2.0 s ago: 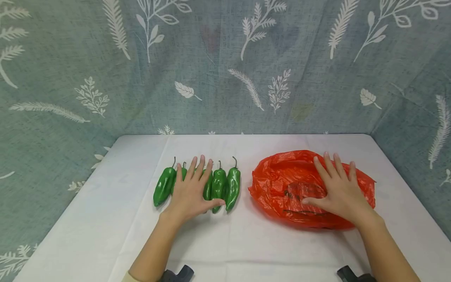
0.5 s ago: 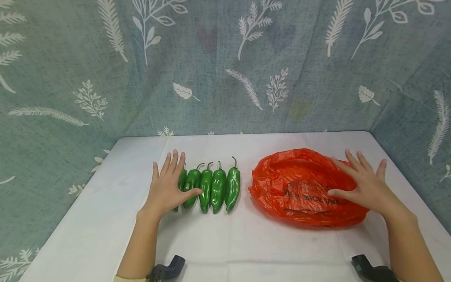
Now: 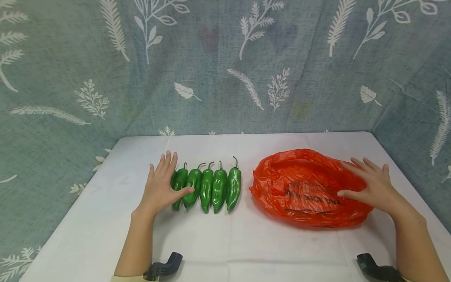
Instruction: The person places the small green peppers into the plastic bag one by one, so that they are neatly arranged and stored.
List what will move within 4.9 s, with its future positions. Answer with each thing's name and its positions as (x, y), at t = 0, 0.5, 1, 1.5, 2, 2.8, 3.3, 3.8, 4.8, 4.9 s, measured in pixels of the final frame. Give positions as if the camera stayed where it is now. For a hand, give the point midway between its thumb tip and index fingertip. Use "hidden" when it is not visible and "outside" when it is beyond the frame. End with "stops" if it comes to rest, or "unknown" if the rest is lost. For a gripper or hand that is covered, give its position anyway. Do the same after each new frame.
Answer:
small green pepper: (164, 186) (164, 186) (164, 186) (164, 186) (164, 186) (166, 182) (164, 181) (165, 177) (182, 171) (185, 170)
right hand: (331, 177) (335, 180) (337, 182) (336, 183) stops

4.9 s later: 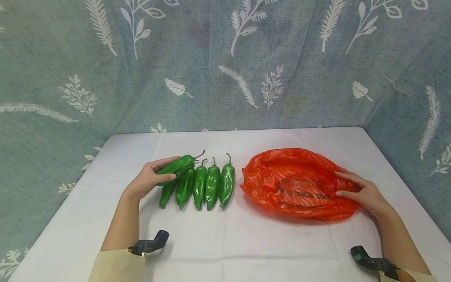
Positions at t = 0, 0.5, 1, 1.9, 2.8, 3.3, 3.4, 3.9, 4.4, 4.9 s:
small green pepper: (175, 168) (197, 166) (218, 165) (261, 166) (290, 163) (292, 161) (290, 163) stops
left hand: (171, 167) (193, 165) (213, 165) (256, 165) (283, 160) (281, 159) (280, 160) (282, 158) (283, 154) (279, 152)

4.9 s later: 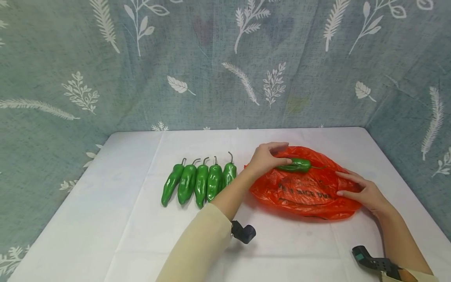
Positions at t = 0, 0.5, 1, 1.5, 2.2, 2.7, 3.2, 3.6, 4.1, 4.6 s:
left hand: (282, 152) (269, 153) (252, 156) (229, 163) (208, 173) (187, 170) (171, 167) (164, 167) (167, 173) (167, 174)

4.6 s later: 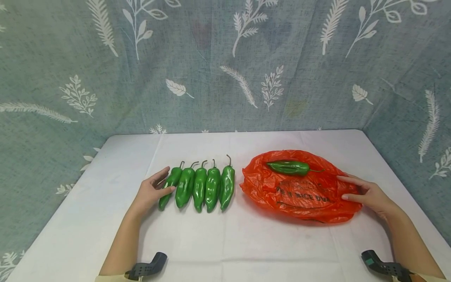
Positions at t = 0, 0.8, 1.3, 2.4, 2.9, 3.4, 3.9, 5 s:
small green pepper: (170, 186) (166, 181) (166, 180) (178, 162) (187, 160) (200, 160) (217, 159) (264, 161)
left hand: (165, 177) (160, 177) (161, 177) (173, 161) (182, 160) (195, 159) (212, 158) (259, 161)

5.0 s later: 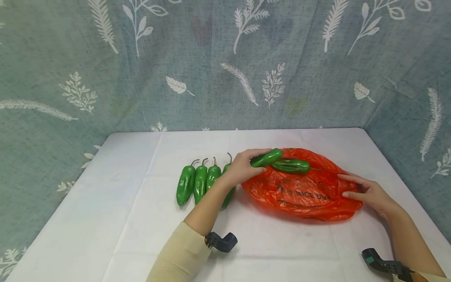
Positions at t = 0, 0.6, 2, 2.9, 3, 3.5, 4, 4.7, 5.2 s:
small green pepper: (265, 159) (286, 167) (292, 176) stops
left hand: (260, 159) (282, 167) (284, 175) (282, 170) (282, 169) (283, 166) (280, 161) (266, 161) (247, 168)

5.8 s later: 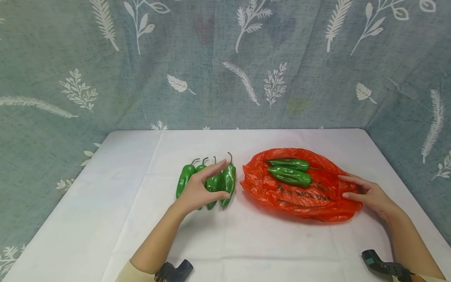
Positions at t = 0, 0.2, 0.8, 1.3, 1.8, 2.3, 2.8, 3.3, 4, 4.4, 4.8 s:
small green pepper: (184, 183) (184, 183) (184, 183) (184, 183) (184, 183) (182, 184) (179, 178) (179, 177) (185, 172) (195, 170) (207, 167)
left hand: (220, 178) (211, 177) (188, 173) (179, 172) (181, 175) (179, 176) (175, 175) (174, 173) (181, 170) (191, 167) (202, 164)

